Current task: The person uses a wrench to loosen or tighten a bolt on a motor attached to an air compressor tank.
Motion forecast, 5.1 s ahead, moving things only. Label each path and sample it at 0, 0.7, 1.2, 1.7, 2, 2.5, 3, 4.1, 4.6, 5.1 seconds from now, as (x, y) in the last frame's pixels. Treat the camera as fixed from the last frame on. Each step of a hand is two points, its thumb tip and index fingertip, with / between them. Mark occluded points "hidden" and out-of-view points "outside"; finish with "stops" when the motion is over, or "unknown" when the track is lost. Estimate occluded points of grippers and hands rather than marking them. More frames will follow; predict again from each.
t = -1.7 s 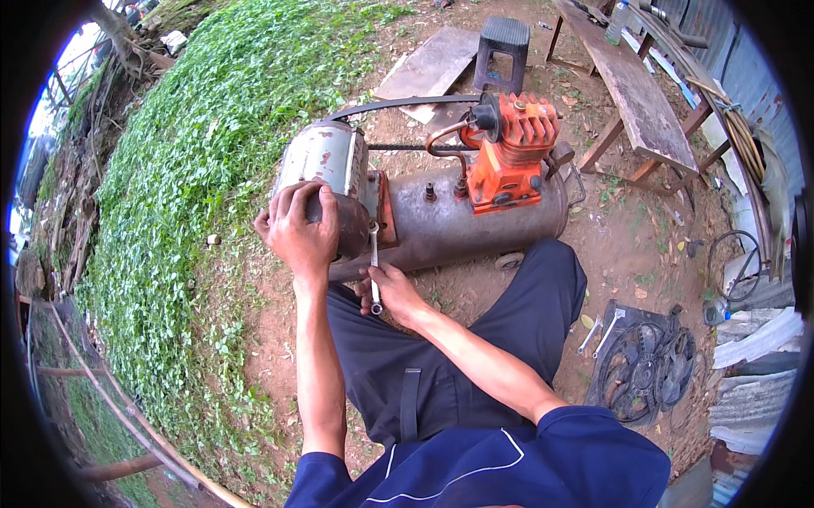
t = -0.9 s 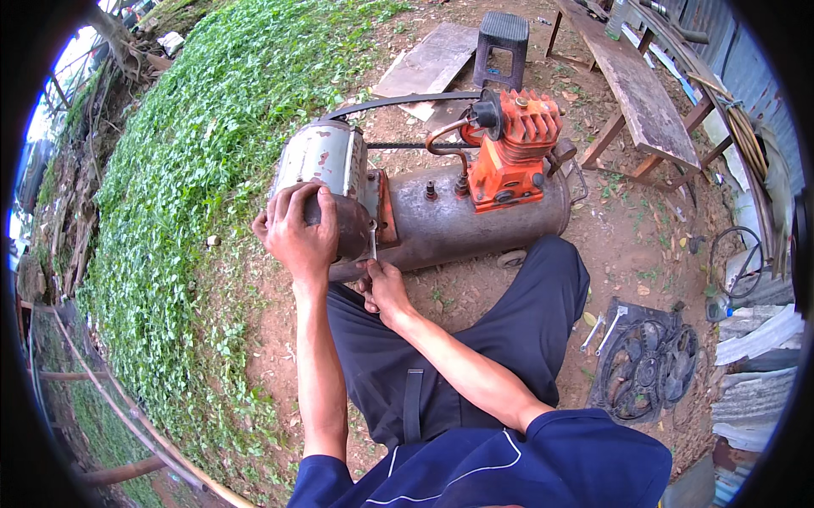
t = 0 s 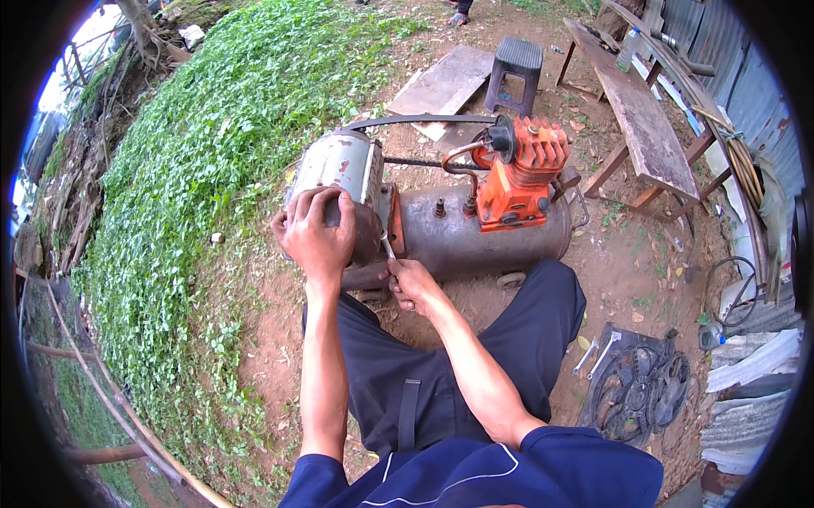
silver combination wrench: (392, 258) (394, 255) (398, 266) (395, 260) (394, 260) (391, 258) (387, 257) (411, 247) (409, 245) (408, 223)

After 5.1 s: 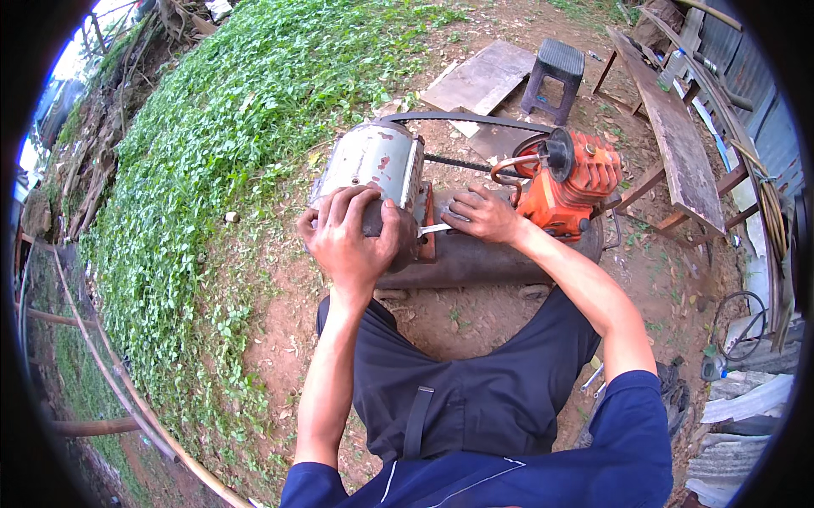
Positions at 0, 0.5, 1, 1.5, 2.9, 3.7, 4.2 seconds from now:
silver combination wrench: (441, 227) (443, 217) (445, 208) (446, 273) (405, 267) (445, 229) (439, 215)
right hand: (462, 224)/(449, 215) (453, 219)/(453, 206) (455, 211)/(453, 197) (444, 273)/(434, 279) (399, 273)/(388, 277) (446, 238)/(468, 234) (450, 215)/(452, 205)

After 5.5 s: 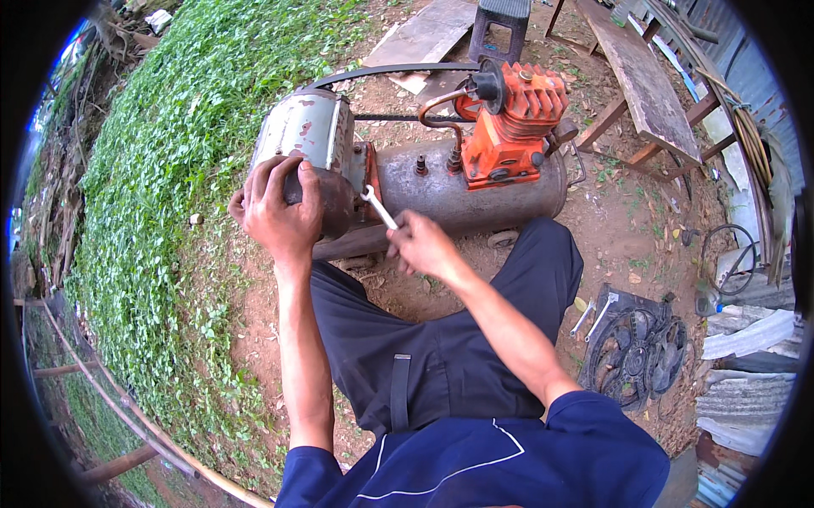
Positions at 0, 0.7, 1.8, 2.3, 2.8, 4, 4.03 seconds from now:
silver combination wrench: (387, 218) (359, 230) (378, 149) (388, 219) (357, 241) (393, 174) (392, 171)
right hand: (390, 232)/(396, 234) (351, 235)/(347, 242) (393, 138)/(388, 132) (401, 230)/(401, 237) (356, 250)/(350, 258) (417, 168)/(413, 162) (416, 165)/(411, 158)

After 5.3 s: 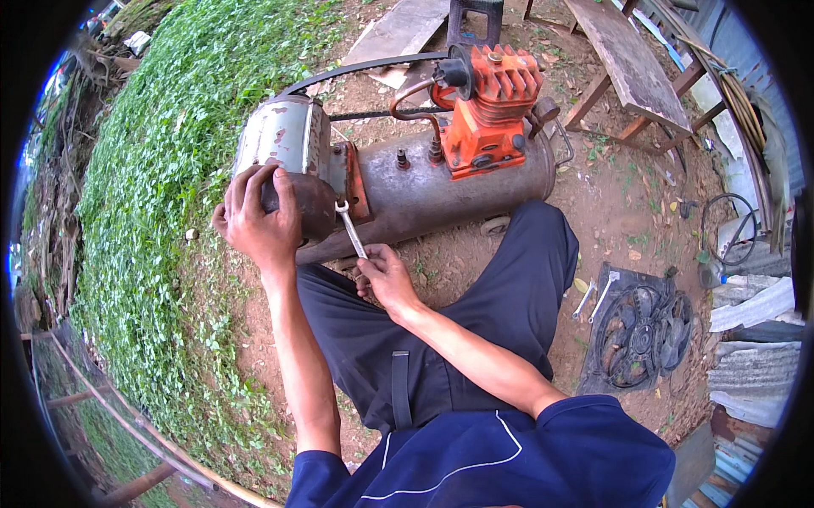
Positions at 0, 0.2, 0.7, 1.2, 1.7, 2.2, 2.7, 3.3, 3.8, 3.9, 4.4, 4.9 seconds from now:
silver combination wrench: (355, 240) (345, 242) (339, 240) (375, 218) (379, 172) (368, 163) (384, 216) (336, 245) (331, 251) (331, 249) (369, 228) (374, 172)
right hand: (359, 258)/(360, 254) (346, 260)/(348, 253) (336, 253)/(331, 254) (377, 230)/(384, 228) (395, 168)/(400, 160) (387, 145)/(385, 140) (393, 230)/(398, 228) (334, 253)/(333, 256) (329, 247)/(327, 250) (327, 246)/(325, 248) (372, 233)/(375, 241) (395, 165)/(397, 156)

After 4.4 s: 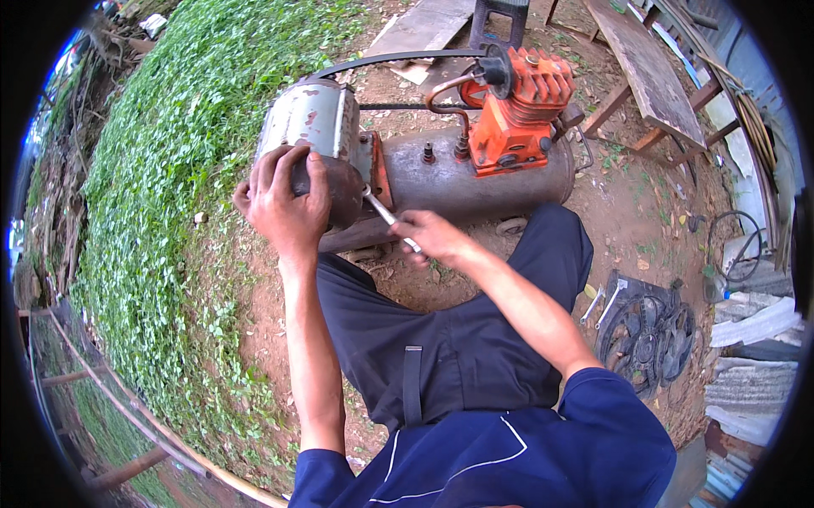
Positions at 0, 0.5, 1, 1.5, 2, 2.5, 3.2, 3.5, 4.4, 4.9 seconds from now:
silver combination wrench: (390, 220) (399, 164) (382, 137) (396, 219) (364, 232) (354, 230) (419, 222) (377, 221) (385, 214) (394, 172)
right hand: (393, 225)/(396, 233) (420, 158)/(422, 150) (399, 129)/(405, 115) (404, 242)/(400, 240) (363, 251)/(365, 243) (346, 236)/(349, 235) (428, 237)/(422, 235) (380, 234)/(374, 237) (391, 219)/(385, 226) (421, 168)/(414, 163)

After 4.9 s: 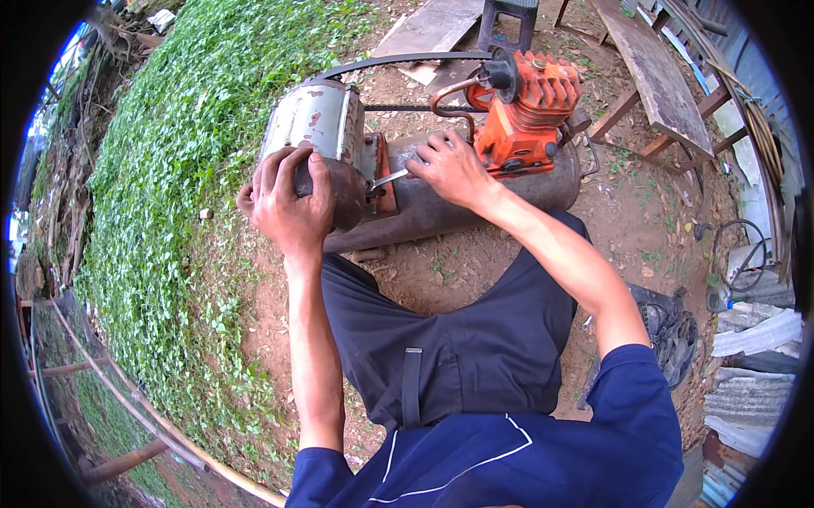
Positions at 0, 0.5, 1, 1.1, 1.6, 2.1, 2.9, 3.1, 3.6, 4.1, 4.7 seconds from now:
silver combination wrench: (398, 174) (387, 155) (399, 170) (397, 168) (370, 166) (404, 149) (360, 234) (355, 236) (393, 213) (403, 165) (383, 151)
right hand: (425, 171)/(418, 166) (402, 138)/(398, 129) (419, 164)/(420, 156) (414, 161)/(417, 155) (364, 139)/(368, 135) (424, 160)/(431, 151) (357, 244)/(355, 251) (349, 237)/(345, 244) (403, 219)/(404, 229) (428, 157)/(425, 150) (407, 135)/(395, 126)

